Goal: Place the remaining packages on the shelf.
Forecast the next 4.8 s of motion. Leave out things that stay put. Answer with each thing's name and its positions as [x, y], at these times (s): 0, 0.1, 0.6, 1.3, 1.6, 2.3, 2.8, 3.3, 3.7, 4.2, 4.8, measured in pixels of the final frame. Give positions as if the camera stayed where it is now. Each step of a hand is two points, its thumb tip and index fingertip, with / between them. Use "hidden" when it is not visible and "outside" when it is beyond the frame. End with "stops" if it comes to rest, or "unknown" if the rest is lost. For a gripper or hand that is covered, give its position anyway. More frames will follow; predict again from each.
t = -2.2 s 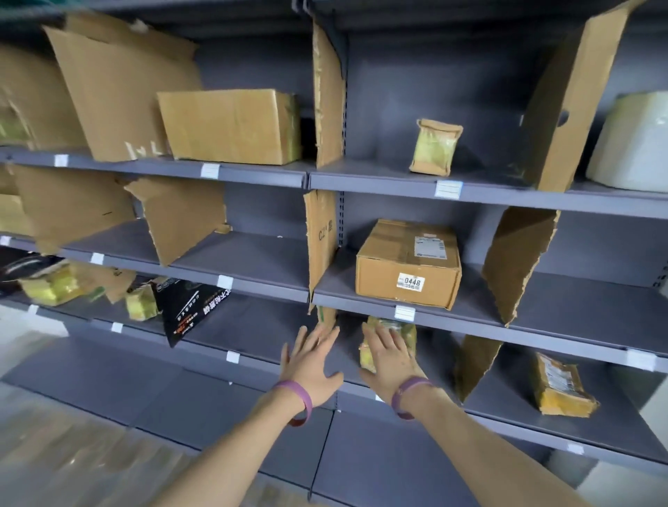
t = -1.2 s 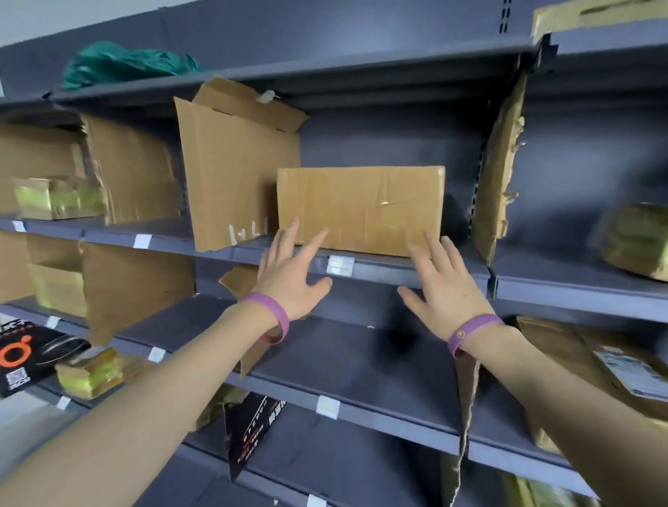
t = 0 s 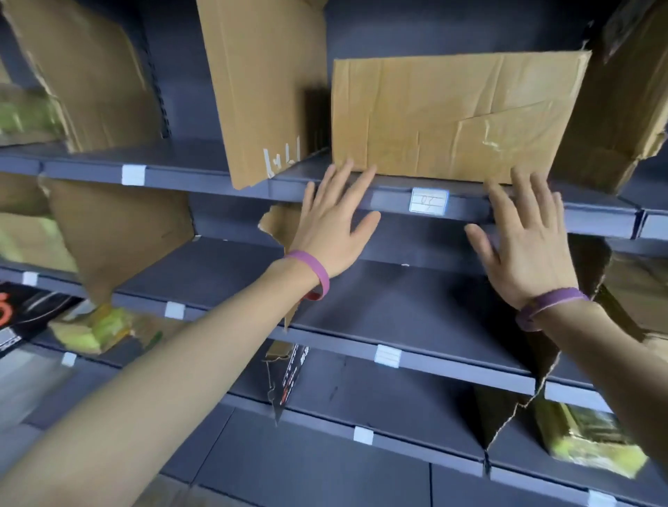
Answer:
cardboard box with two yellow tape bands and shipping label: [31, 238] [31, 238] [31, 238] [31, 238] [31, 238] [31, 238] [31, 238] [31, 238] [31, 238] [31, 238] [59, 225]
left hand: [372, 208]/[371, 164] [367, 245]/[372, 200] [239, 335]/[248, 297] [119, 364]/[132, 329] [156, 372]/[170, 343] [193, 369]/[210, 340] [201, 368]/[216, 340] [132, 382]/[149, 351] [25, 374]/[49, 342] outside [4, 237]/[12, 205]
right hand: [473, 225]/[490, 183] [439, 251]/[451, 209] [270, 336]/[282, 299] [148, 372]/[167, 336] [171, 378]/[190, 348] [207, 376]/[219, 346] [216, 372]/[228, 343] [152, 383]/[168, 350] [40, 382]/[66, 348] [13, 280]/[21, 246] [52, 244]/[55, 208]

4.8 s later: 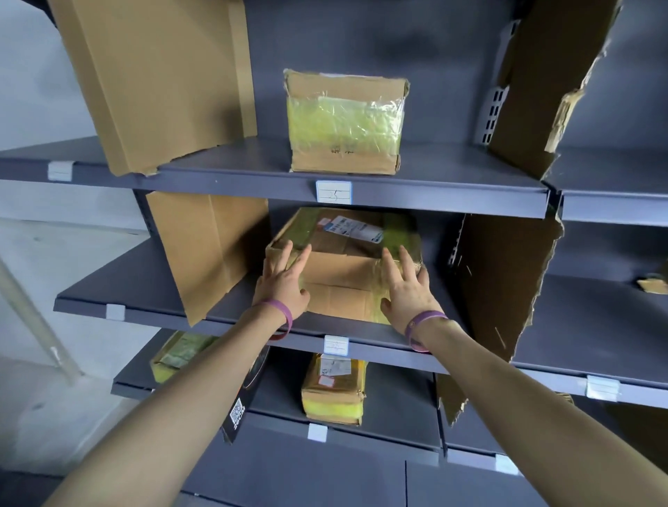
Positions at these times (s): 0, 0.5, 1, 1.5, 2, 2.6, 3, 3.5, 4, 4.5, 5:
small flat parcel wrapped in yellow-green tape: [179, 355] [179, 355] [179, 355] [179, 355] [179, 355] [179, 355] [179, 355] [179, 355] [168, 359] [173, 360] [151, 350]
left hand: [302, 289]/[307, 245] [307, 313]/[312, 265] [294, 417]/[306, 371] [309, 422]/[316, 383] [313, 410]/[319, 373] [290, 377]/[306, 341] [178, 364]/[190, 329] [100, 379]/[119, 350] [140, 384]/[158, 356] [152, 383]/[167, 351] [136, 380]/[150, 346]
right hand: [385, 298]/[386, 249] [381, 313]/[382, 262] [340, 437]/[331, 396] [354, 424]/[349, 379] [357, 415]/[348, 370] [298, 399]/[294, 357] [209, 379]/[205, 345] [129, 385]/[131, 346] [160, 397]/[171, 364] [173, 391]/[185, 356] [151, 388]/[164, 351]

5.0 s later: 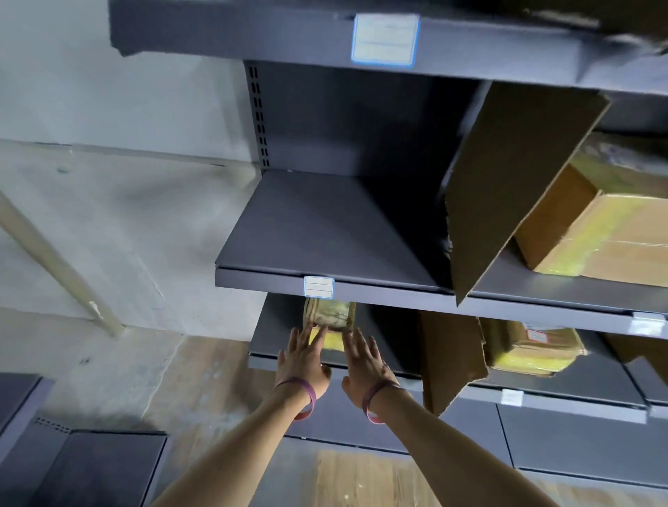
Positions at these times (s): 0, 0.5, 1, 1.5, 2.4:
small flat parcel wrapped in yellow-green tape: [329, 324] [395, 401] hidden hidden hidden
left hand: [323, 363]/[323, 320] [393, 426]/[380, 348] outside outside outside
right hand: [350, 372]/[346, 325] [456, 434]/[450, 346] outside outside outside

